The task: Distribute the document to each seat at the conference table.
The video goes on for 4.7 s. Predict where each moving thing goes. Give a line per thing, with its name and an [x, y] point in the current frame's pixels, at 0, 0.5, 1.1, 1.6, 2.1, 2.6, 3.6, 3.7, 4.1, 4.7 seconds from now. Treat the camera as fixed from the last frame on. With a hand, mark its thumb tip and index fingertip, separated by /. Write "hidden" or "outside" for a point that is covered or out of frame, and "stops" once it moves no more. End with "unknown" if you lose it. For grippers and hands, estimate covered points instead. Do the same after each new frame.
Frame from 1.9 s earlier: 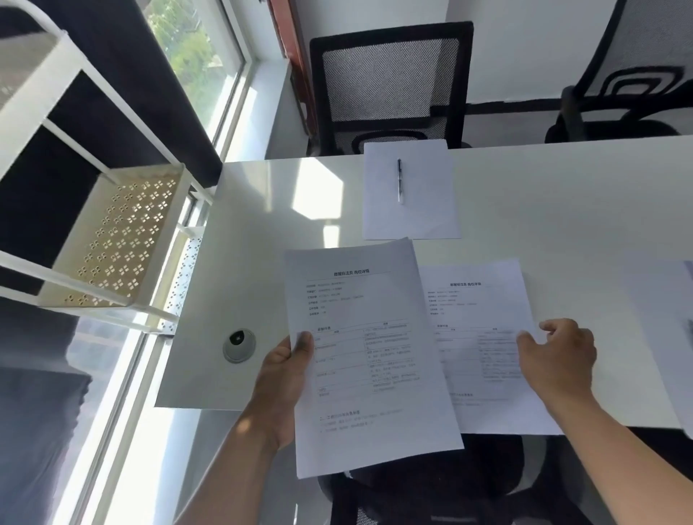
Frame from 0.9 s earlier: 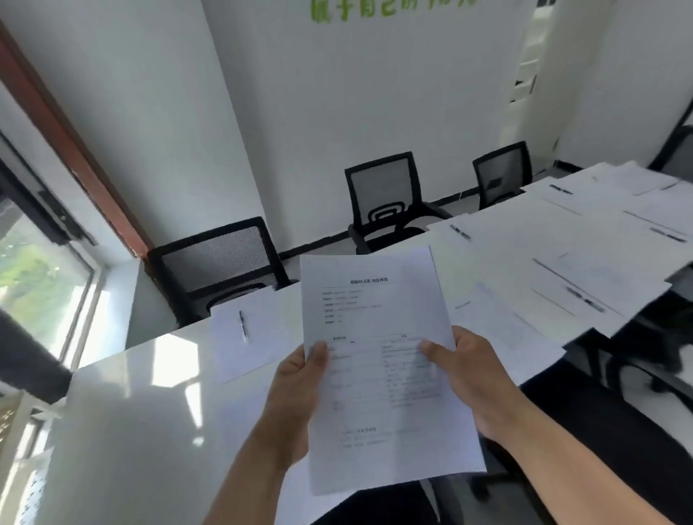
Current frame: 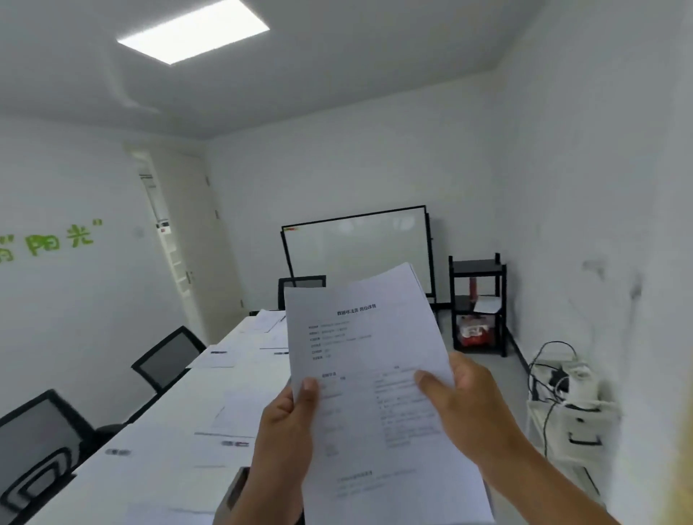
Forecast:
stack of stapled printed documents: [379, 406] [481, 294] [490, 248] [488, 227] [439, 216] [406, 210] [355, 209] [350, 207] [333, 211] [303, 219]
left hand: [313, 378]/[330, 382] [426, 274]/[443, 277] [451, 235]/[462, 238] [457, 218]/[466, 220] [418, 211]/[424, 211] [389, 206]/[395, 209] [344, 206]/[347, 207] [339, 205]/[343, 206] [323, 210]/[326, 211] [295, 217]/[297, 218]
right hand: [421, 368]/[418, 370] [515, 278]/[516, 284] [514, 234]/[514, 239] [507, 217]/[504, 217] [453, 210]/[450, 209] [416, 204]/[414, 204] [361, 204]/[359, 204] [356, 202]/[354, 202] [337, 207]/[335, 206] [304, 215]/[302, 215]

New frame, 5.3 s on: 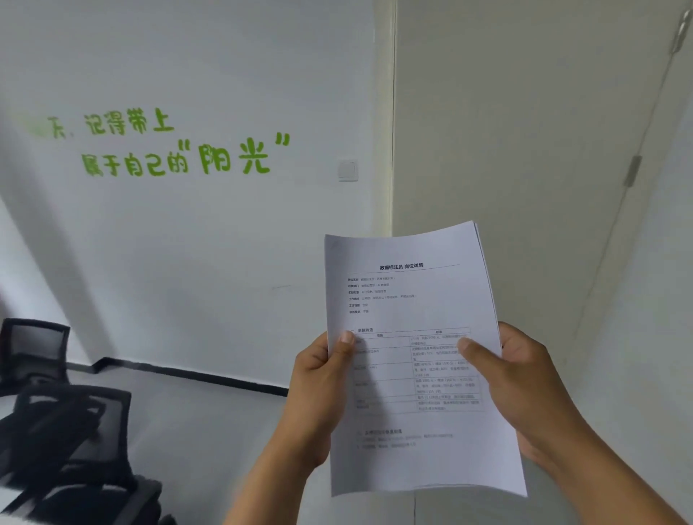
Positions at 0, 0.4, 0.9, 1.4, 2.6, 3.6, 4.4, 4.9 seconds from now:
stack of stapled printed documents: [419, 363] [359, 298] [275, 287] [190, 271] [25, 326] outside outside outside
left hand: [347, 332]/[369, 340] [310, 286]/[325, 291] [231, 285]/[244, 286] [144, 276]/[156, 275] outside outside outside outside
right hand: [466, 340]/[455, 332] [385, 279]/[379, 278] [290, 269]/[285, 268] [200, 254]/[194, 255] [17, 313]/[16, 317] outside outside outside

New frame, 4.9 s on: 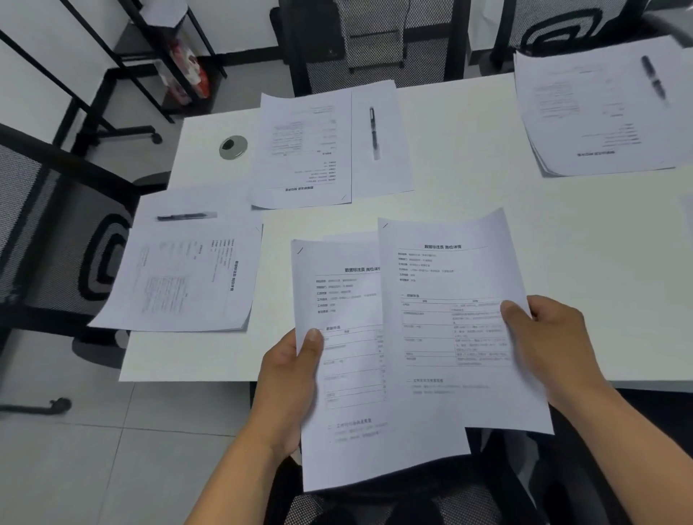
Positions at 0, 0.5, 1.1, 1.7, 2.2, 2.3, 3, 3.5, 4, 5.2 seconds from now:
stack of stapled printed documents: [363, 368] [335, 347] [324, 330] [380, 341] [479, 408] [504, 445] hidden hidden hidden hidden
left hand: [317, 330]/[332, 328] [283, 322]/[299, 318] [257, 309]/[275, 304] [297, 306]/[320, 303] [351, 330]/[382, 326] [358, 351]/[395, 344] unknown
right hand: [508, 303]/[517, 332] [510, 293]/[531, 314] [508, 298]/[534, 316] [531, 294]/[537, 320] [631, 320]/[612, 394] [652, 376]/outside unknown

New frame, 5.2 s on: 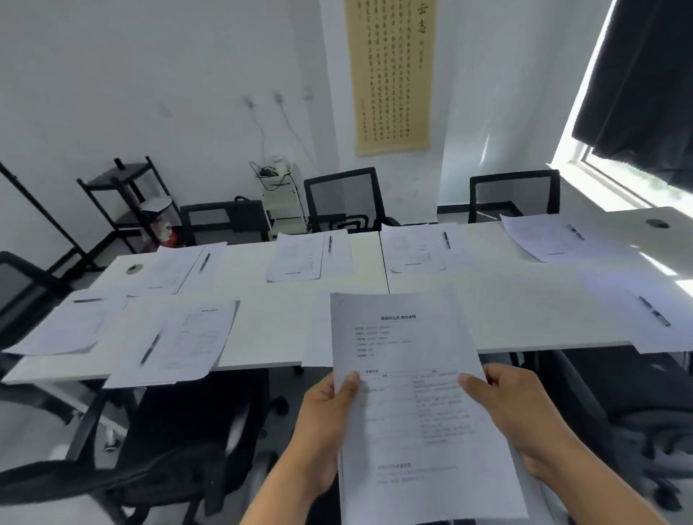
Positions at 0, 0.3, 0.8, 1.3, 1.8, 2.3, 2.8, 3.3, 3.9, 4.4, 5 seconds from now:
stack of stapled printed documents: [420, 409] [411, 400] [367, 385] [352, 368] [339, 371] [333, 352] [339, 351] [348, 347] [350, 342] [353, 340] [357, 328]
stapled printed document: hidden hidden hidden [377, 365] [392, 335] [401, 330] [399, 330] [402, 326] [406, 328] [408, 323] [393, 323]
left hand: [357, 377]/[371, 380] [346, 378]/[360, 379] [312, 363]/[327, 364] [316, 345]/[327, 347] [309, 345]/[321, 347] [305, 335]/[315, 354] [306, 351]/[315, 346] [314, 343]/[322, 339] [315, 329]/[324, 330] [316, 330]/[327, 330] [316, 314]/[329, 317]
right hand: [461, 376]/[467, 400] [446, 371]/[440, 383] [401, 361]/[407, 377] [391, 340]/[394, 349] [405, 315]/[406, 322] [407, 310]/[410, 319] [408, 312]/[410, 321] [410, 313]/[416, 322] [409, 314]/[417, 324] [408, 316]/[412, 320] [392, 281]/[399, 304]

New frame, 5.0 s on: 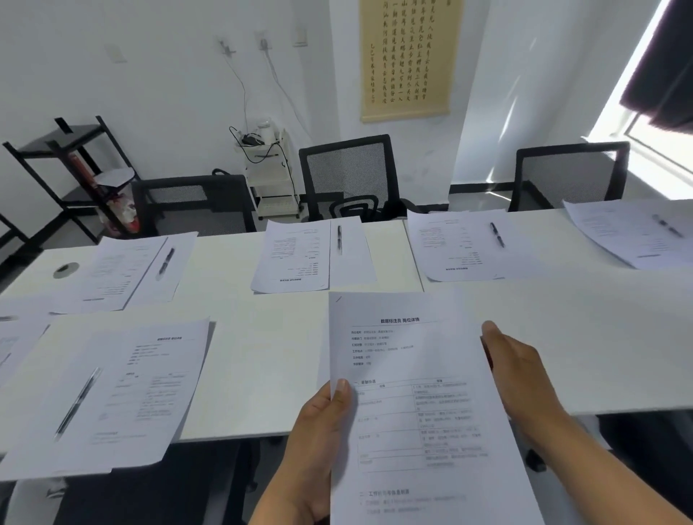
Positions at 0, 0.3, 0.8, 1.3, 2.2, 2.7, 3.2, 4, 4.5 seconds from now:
stack of stapled printed documents: [424, 411] [477, 427] outside hidden outside outside outside outside outside
stapled printed document: [437, 354] [426, 353] [407, 352] stops
left hand: [347, 381]/[367, 382] [389, 386]/[413, 383] outside unknown
right hand: [483, 325]/[500, 368] [561, 339]/[582, 404] outside unknown

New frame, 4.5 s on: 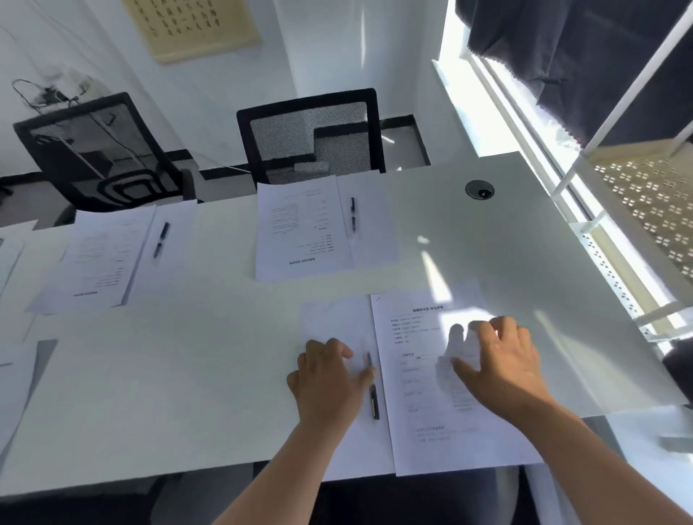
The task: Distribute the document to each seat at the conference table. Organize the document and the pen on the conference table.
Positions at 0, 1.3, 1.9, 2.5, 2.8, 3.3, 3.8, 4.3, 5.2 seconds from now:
stack of stapled printed documents: [449, 373] [424, 366] [423, 364] [423, 364] [423, 364] [423, 364] [423, 364] [423, 364] hidden
black and clear pen: [372, 388] [354, 377] [349, 378] [343, 378] [341, 381] [338, 386] [338, 386] [338, 386] hidden
left hand: [374, 364]/[348, 351] [338, 426]/[335, 347] [335, 426]/[353, 351] [331, 429]/[353, 356] [329, 430]/[353, 356] [320, 452]/[335, 367] [228, 492]/[213, 401] outside outside
right hand: [454, 363]/[473, 333] [391, 419]/[386, 345] [385, 418]/[382, 345] [394, 417]/[388, 342] [392, 415]/[389, 339] [389, 430]/[382, 348] [287, 465]/[282, 370] outside outside

